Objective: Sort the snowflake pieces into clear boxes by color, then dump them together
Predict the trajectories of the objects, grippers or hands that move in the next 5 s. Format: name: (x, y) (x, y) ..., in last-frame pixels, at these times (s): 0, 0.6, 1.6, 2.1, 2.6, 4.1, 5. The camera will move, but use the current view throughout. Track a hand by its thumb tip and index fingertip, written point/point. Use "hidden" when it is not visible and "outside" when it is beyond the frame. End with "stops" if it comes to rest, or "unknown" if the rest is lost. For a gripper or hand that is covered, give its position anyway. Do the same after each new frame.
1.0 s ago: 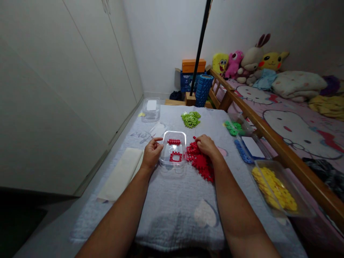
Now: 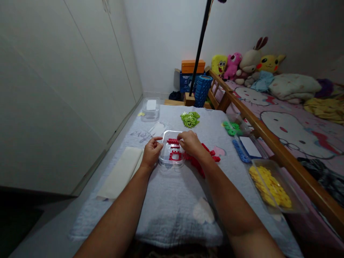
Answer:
red square snowflake piece: hidden (200, 159) (176, 150) (170, 154) stops
thin red stick piece: hidden hidden hidden hidden (208, 152) (178, 146) (175, 146)
right hand: (179, 140)/(177, 141) (199, 163)/(196, 155) (179, 147)/(176, 143) (171, 149)/(171, 151) (208, 153)/(205, 154) (183, 146)/(180, 147) (215, 156)/(212, 152)

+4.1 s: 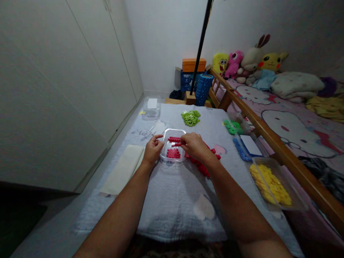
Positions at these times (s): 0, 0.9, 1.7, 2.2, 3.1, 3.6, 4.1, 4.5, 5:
small red connector piece: (213, 151) (214, 152) (202, 145) (179, 140) (182, 143) stops
small red connector piece: hidden hidden hidden hidden (215, 151) (204, 140) (171, 140) hidden hidden
right hand: (184, 144)/(181, 145) (215, 154)/(213, 150) (204, 148)/(199, 146) (179, 141)/(178, 143) (214, 151)/(212, 149) (204, 143)/(201, 141) (172, 140)/(172, 141) (189, 138)/(185, 135) (213, 159)/(209, 154)

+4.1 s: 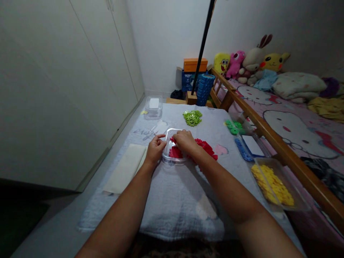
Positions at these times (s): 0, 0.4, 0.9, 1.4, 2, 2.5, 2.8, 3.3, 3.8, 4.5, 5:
small red connector piece: (216, 157) (215, 157) (215, 157) (205, 142) (170, 143) stops
red snowflake piece: hidden hidden hidden hidden hidden hidden (209, 151) (206, 154) (181, 146) (175, 151) (173, 152)
right hand: (174, 140)/(174, 141) (191, 137)/(186, 135) (215, 159)/(211, 154) (204, 144)/(203, 143) (170, 142)/(169, 141) (189, 135)/(187, 132) (209, 152)/(207, 151) (209, 154)/(207, 152) (185, 142)/(184, 142) (179, 148)/(179, 148) (180, 152)/(177, 154)

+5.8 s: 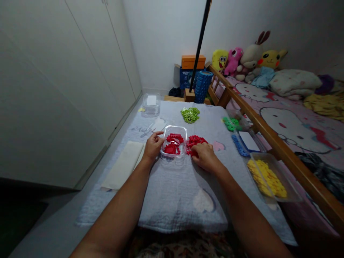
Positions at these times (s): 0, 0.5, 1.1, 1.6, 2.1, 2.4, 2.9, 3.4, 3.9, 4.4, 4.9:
red snowflake piece: (193, 153) (177, 147) (174, 149) (174, 149) (174, 149) hidden hidden hidden hidden hidden hidden
red snowflake piece: hidden hidden hidden (199, 156) (196, 149) (181, 147) (180, 149) (180, 149) (180, 149) hidden hidden
red snowflake piece: hidden hidden hidden hidden hidden hidden hidden (203, 149) (201, 148) (183, 141) (180, 143)
right hand: (195, 155)/(192, 153) (181, 150)/(177, 149) (188, 147)/(182, 147) (200, 159)/(199, 157) (195, 150)/(193, 150) (183, 148)/(180, 146) (182, 149)/(181, 147) (205, 150)/(204, 152) (202, 151)/(201, 150) (185, 143)/(182, 140) (183, 144)/(180, 142)

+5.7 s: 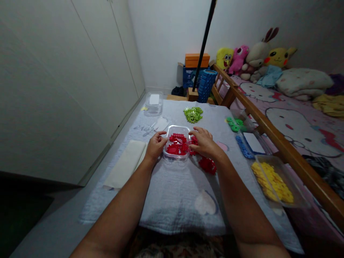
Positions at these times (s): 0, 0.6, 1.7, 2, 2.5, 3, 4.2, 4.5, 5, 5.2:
red gear snowflake piece: (210, 166) (209, 164) (173, 147) (173, 148) (173, 148) (173, 148) hidden hidden hidden hidden
red snowflake piece: hidden hidden hidden hidden hidden (205, 154) (179, 140) stops
right hand: (191, 146)/(188, 135) (206, 170)/(206, 161) (173, 150)/(172, 145) (189, 143)/(186, 141) (181, 146)/(176, 146) (206, 156)/(205, 158) (181, 138)/(181, 137) (180, 136)/(180, 137) (180, 141)/(177, 143) (181, 140)/(177, 141)

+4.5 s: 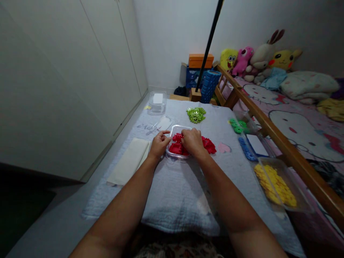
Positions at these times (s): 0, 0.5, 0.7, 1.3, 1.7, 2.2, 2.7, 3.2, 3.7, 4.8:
red square snowflake piece: (208, 165) (208, 165) (208, 165) (208, 165) (208, 164) (187, 144) (177, 138) (180, 137) stops
right hand: (184, 136)/(183, 137) (183, 141)/(180, 142) (184, 140)/(180, 141) (207, 149)/(206, 151) (206, 168)/(204, 159) (185, 149)/(185, 144) (179, 140)/(178, 138) (196, 133)/(194, 129) unknown

